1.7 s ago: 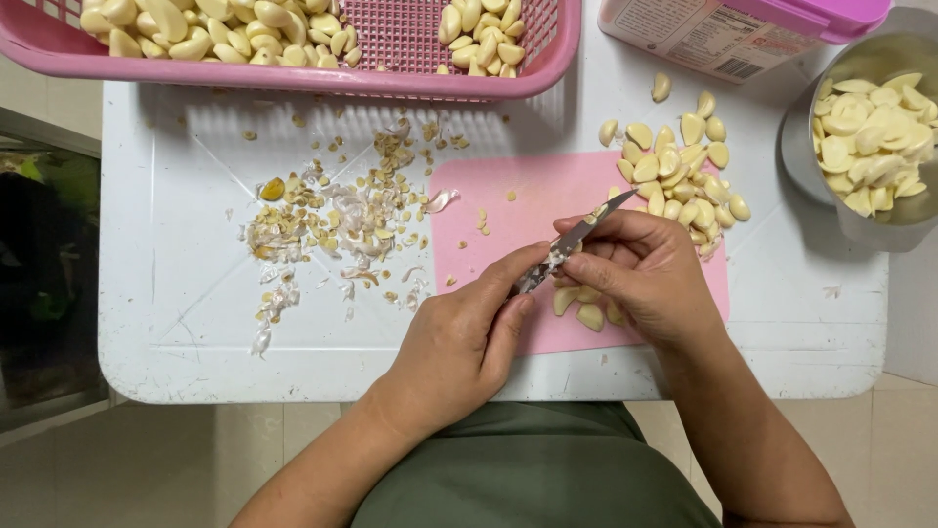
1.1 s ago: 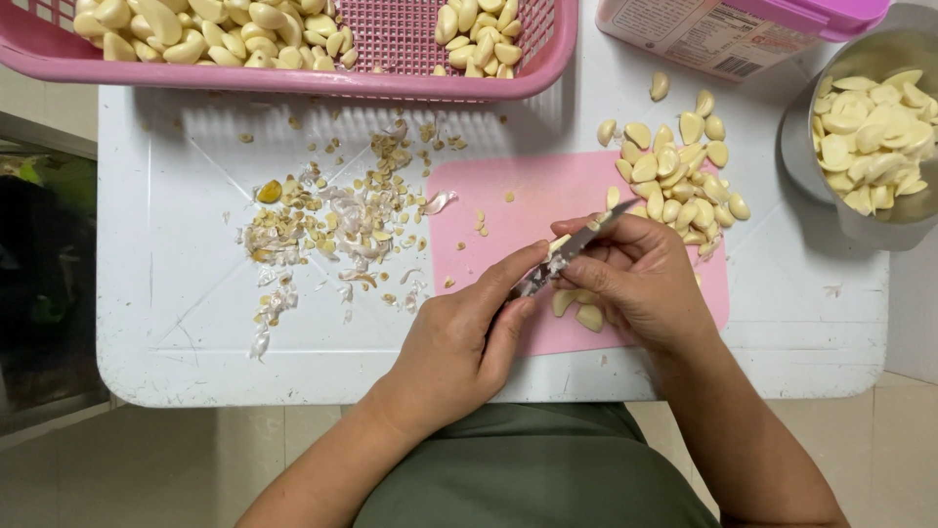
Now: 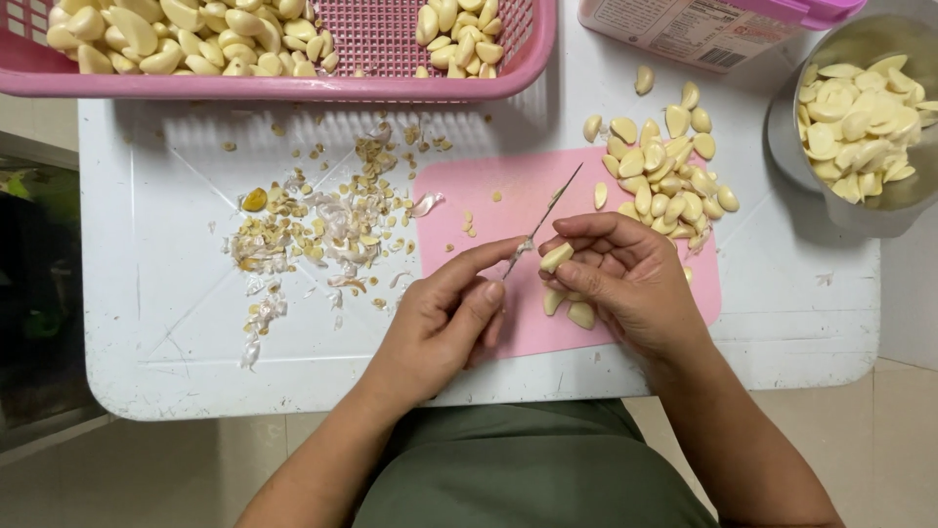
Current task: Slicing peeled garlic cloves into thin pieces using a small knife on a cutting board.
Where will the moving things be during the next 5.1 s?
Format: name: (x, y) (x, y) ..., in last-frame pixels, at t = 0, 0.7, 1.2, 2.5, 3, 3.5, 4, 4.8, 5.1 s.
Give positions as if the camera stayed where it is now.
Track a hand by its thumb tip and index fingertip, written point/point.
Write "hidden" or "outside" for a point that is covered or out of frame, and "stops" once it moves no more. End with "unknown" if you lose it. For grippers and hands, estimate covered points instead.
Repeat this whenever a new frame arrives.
small paring knife: (536, 230) (505, 226) (509, 232) (533, 210) (567, 253) (565, 262) (564, 258) (545, 251) (554, 252)
peeled garlic clove: (555, 257) (580, 251) stops
slim peeled garlic clove: (599, 195) (599, 195) (594, 190) (537, 245) (554, 240) (557, 238) (557, 242) (542, 245) (548, 247)
left hand: (498, 290)/(524, 246) (475, 287)/(492, 242) (476, 292)/(495, 248) (507, 270)/(524, 228) (523, 309)/(540, 243) (518, 318)/(535, 254) (516, 317)/(537, 259) (500, 309)/(522, 252) (508, 307)/(532, 257)
right hand: (558, 270)/(555, 232) (585, 304)/(570, 283) (604, 193)/(596, 180) (541, 255)/(581, 186) (568, 249)/(557, 218) (566, 252)/(559, 217) (564, 255)/(560, 224) (553, 262)/(548, 228) (550, 268)/(547, 234)

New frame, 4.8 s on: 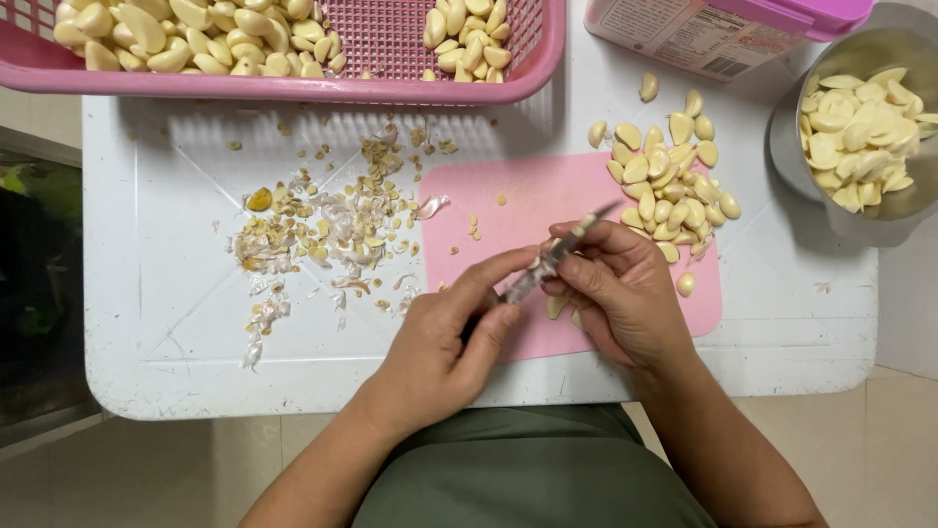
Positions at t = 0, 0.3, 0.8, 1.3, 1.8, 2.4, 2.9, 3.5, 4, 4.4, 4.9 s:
small paring knife: (555, 255) (565, 256) (559, 254) (560, 256) (536, 238) (497, 220) (486, 213) (479, 232) (489, 253) (478, 265) (490, 241)
slim peeled garlic clove: (550, 249) (556, 251) hidden hidden hidden hidden (613, 289) stops
peeled garlic clove: hidden hidden hidden hidden hidden (630, 251) (621, 254) (608, 265) stops
peeled garlic clove: hidden hidden hidden hidden (667, 254) (667, 254) (667, 254) (667, 254) (651, 258) (640, 257) (529, 231)
left hand: (510, 312)/(533, 255) (518, 311)/(542, 261) (518, 308)/(538, 247) (513, 309)/(542, 257) (511, 296)/(518, 261) (472, 280)/(478, 237) (458, 274)/(456, 238) (462, 302)/(454, 229) (459, 331)/(466, 279) (428, 342)/(446, 300) (427, 342)/(460, 273)
right hand: (561, 266)/(557, 232) (559, 272)/(556, 238) (558, 265)/(572, 201) (558, 271)/(631, 167) (532, 270)/(625, 192) (595, 309)/(587, 290) (632, 249)/(628, 238) (686, 250)/(676, 225) (656, 254)/(657, 249) (642, 253)/(644, 250) (536, 234)/(531, 225)

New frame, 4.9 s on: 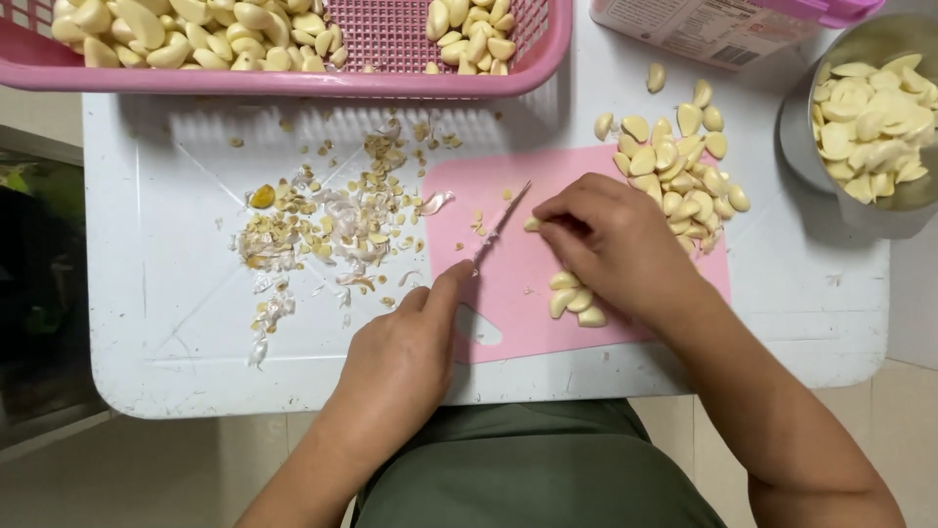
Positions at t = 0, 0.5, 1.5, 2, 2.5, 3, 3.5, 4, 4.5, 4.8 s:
small paring knife: (494, 235) (503, 250) (482, 243) (483, 253) (489, 247) (473, 240) (473, 242) (484, 242) (494, 238) (496, 238)
peeled garlic clove: (533, 224) (531, 218) (541, 266) stops
peeled garlic clove: hidden hidden hidden (642, 236) (544, 215) (546, 242) (584, 253) stops
peeled garlic clove: hidden hidden hidden hidden hidden hidden (636, 208) (595, 207) (528, 205) (527, 205)
left hand: (432, 338)/(464, 268) (457, 352)/(479, 277) (435, 329)/(456, 272) (444, 331)/(456, 270) (446, 330)/(466, 272) (438, 329)/(452, 267) (435, 329)/(449, 268) (442, 332)/(456, 270) (448, 331)/(469, 271) (450, 331)/(473, 266)
right hand: (542, 228)/(536, 218) (536, 221)/(536, 216) (605, 245)/(594, 230) (655, 236)/(662, 232) (548, 220)/(556, 212) (547, 242)/(546, 237) (645, 201)/(647, 186) (599, 219)/(590, 192) (526, 216)/(527, 201) (529, 214)/(525, 202)

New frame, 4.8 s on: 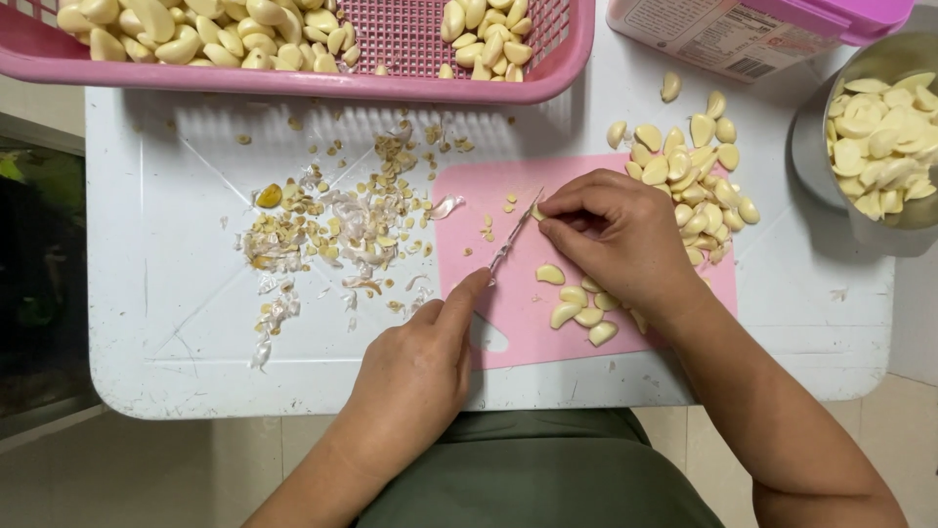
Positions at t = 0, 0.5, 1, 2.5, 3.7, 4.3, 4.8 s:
small paring knife: (507, 246) (514, 239) (478, 246) (499, 255) (496, 249) (464, 252) (454, 256)
peeled garlic clove: (538, 213) (544, 213) (575, 260) stops
peeled garlic clove: hidden hidden (680, 161) (536, 212) (549, 201) (571, 297) (573, 299)
left hand: (458, 339)/(483, 274) (466, 316)/(493, 262) (435, 333)/(456, 275) (459, 342)/(475, 281) (453, 316)/(477, 271) (414, 340)/(441, 282) (408, 345)/(429, 290)
right hand: (542, 223)/(539, 211) (547, 223)/(543, 211) (690, 179)/(692, 137) (537, 226)/(534, 208) (554, 219)/(546, 187) (597, 317)/(576, 298) (655, 171)/(650, 161)

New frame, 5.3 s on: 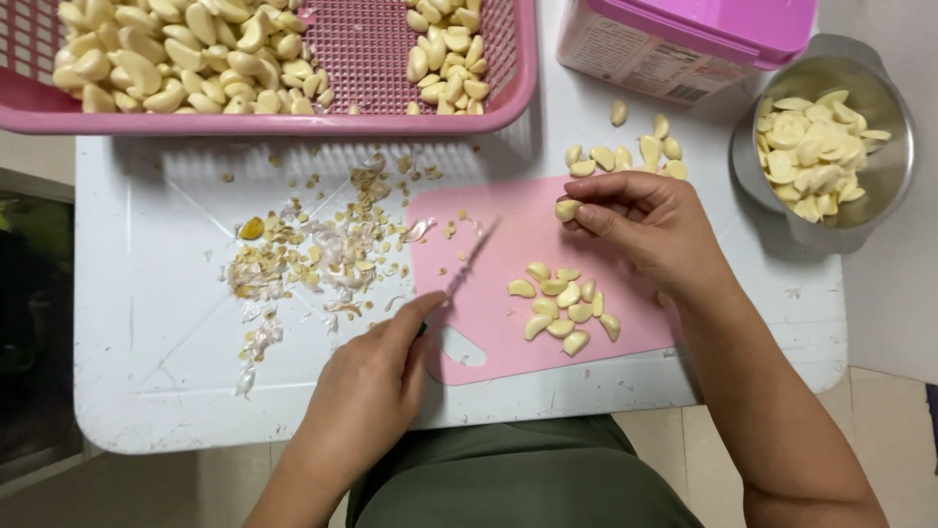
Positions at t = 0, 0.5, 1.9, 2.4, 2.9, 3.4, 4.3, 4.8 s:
small paring knife: (460, 274) (440, 262) (474, 272) (460, 274) (474, 283) (473, 263) (462, 265) (470, 276)
peeled garlic clove: (567, 210) (516, 243) (551, 251) (551, 251) (551, 251) (551, 251) (551, 251) hidden
slim peeled garlic clove: (616, 205) (616, 205) (563, 203) (509, 235) (507, 238) (513, 256) (523, 284) (523, 284)
peeled garlic clove: hidden hidden hidden hidden hidden (595, 215) (547, 211) (504, 230)
left hand: (429, 347)/(439, 299) (408, 343)/(421, 292) (426, 359)/(448, 304) (430, 355)/(442, 301) (439, 362)/(456, 307) (437, 349)/(453, 290) (434, 350)/(442, 292) (438, 354)/(453, 299)
right hand: (576, 217)/(571, 191) (537, 253)/(517, 239) (567, 213)/(562, 193) (517, 232)/(506, 225) (520, 237)/(511, 235) (523, 276)/(519, 276) (553, 219)/(546, 203) (510, 242)/(510, 234)

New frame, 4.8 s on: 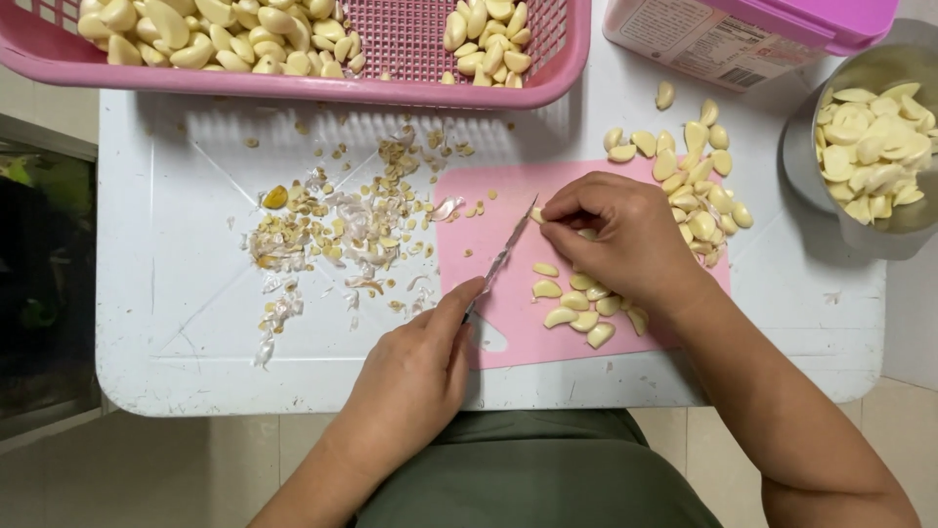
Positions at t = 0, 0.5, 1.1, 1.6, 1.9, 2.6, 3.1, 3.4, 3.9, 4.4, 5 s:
small paring knife: (500, 260) (513, 244) (485, 244) (487, 241) (507, 242) (488, 252) (479, 234) (491, 236) (501, 236) (488, 242) (504, 242)
peeled garlic clove: (538, 214) (543, 213) (601, 242) stops
peeled garlic clove: (621, 153) (621, 153) (622, 148) (598, 189) (555, 207) (618, 188) (588, 264) (587, 273) hidden hidden hidden
peeled garlic clove: (613, 138) (613, 138) (613, 138) (613, 138) (613, 138) (613, 138) (613, 138) (613, 138) (589, 195) (596, 231) (602, 263)
left hand: (463, 339)/(481, 283) (469, 317)/(491, 265) (443, 332)/(464, 271) (447, 330)/(465, 270) (466, 336)/(482, 277) (454, 332)/(470, 276) (438, 323)/(458, 263) (447, 328)/(468, 269) (452, 329)/(473, 271) (442, 337)/(467, 274) (455, 335)/(479, 276)
right hand: (543, 227)/(544, 219) (548, 224)/(545, 219) (633, 155)/(624, 145) (606, 194)/(597, 165) (561, 211)/(558, 196) (626, 197)/(627, 175) (612, 279)/(592, 283) (633, 158)/(628, 139) (586, 210)/(620, 147) (580, 266)/(570, 250) (646, 196)/(638, 172)

